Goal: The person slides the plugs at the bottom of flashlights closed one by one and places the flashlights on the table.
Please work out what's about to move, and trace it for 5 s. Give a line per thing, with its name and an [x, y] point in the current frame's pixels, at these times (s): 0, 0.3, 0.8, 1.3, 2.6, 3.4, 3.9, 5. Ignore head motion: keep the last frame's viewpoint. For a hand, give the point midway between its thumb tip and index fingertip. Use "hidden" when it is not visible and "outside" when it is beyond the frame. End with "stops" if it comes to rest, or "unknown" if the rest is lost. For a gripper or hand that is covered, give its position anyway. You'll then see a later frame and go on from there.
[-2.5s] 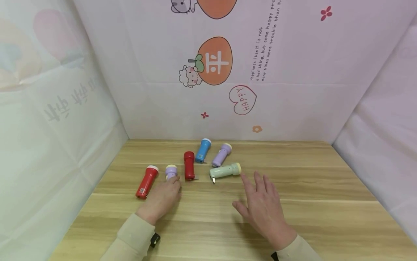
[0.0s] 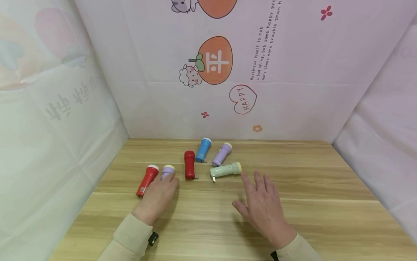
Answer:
left hand: [178, 186] [181, 181] [187, 176] [188, 171] [193, 175] [196, 176] [194, 179] [194, 180]

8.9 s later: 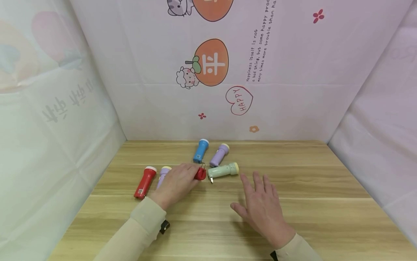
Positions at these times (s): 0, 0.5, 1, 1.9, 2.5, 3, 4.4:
all-red flashlight: [195, 173] [200, 175] [204, 179] [209, 185] [211, 188] [213, 190] [214, 194]
left hand: [206, 175] [209, 178] [214, 180] [219, 188] [221, 191] [223, 193] [224, 196]
right hand: [241, 189] [241, 188] [239, 187] [235, 184] [230, 185] [229, 187] [225, 190]

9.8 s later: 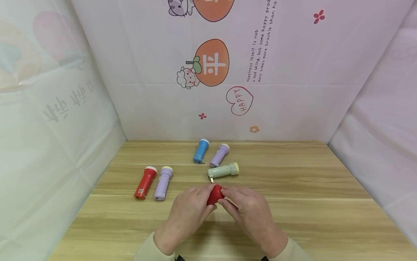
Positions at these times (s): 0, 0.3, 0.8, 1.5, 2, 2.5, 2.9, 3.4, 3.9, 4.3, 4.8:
all-red flashlight: [214, 196] [214, 196] [213, 196] [213, 197] [213, 197] [212, 196] [213, 197] [212, 196] [207, 194] [201, 192] [194, 185]
left hand: [220, 196] [220, 196] [219, 196] [220, 197] [220, 197] [219, 198] [219, 198] [218, 196] [215, 194] [210, 192] [206, 189]
right hand: [224, 198] [224, 198] [223, 199] [224, 199] [223, 199] [223, 200] [223, 200] [225, 199] [233, 193] [239, 190] [244, 190]

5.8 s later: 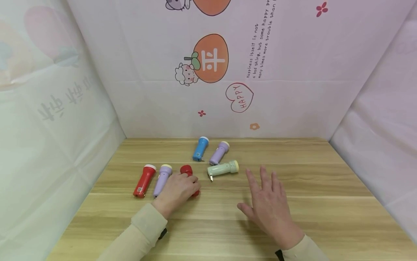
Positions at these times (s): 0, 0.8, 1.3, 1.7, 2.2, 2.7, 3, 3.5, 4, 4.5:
all-red flashlight: [190, 180] [185, 177] [182, 177] [180, 178] [180, 179] [180, 178] [181, 175] stops
left hand: [197, 189] [190, 190] [188, 190] [185, 190] [186, 190] [185, 191] [187, 189] [200, 181] [210, 176] [218, 170]

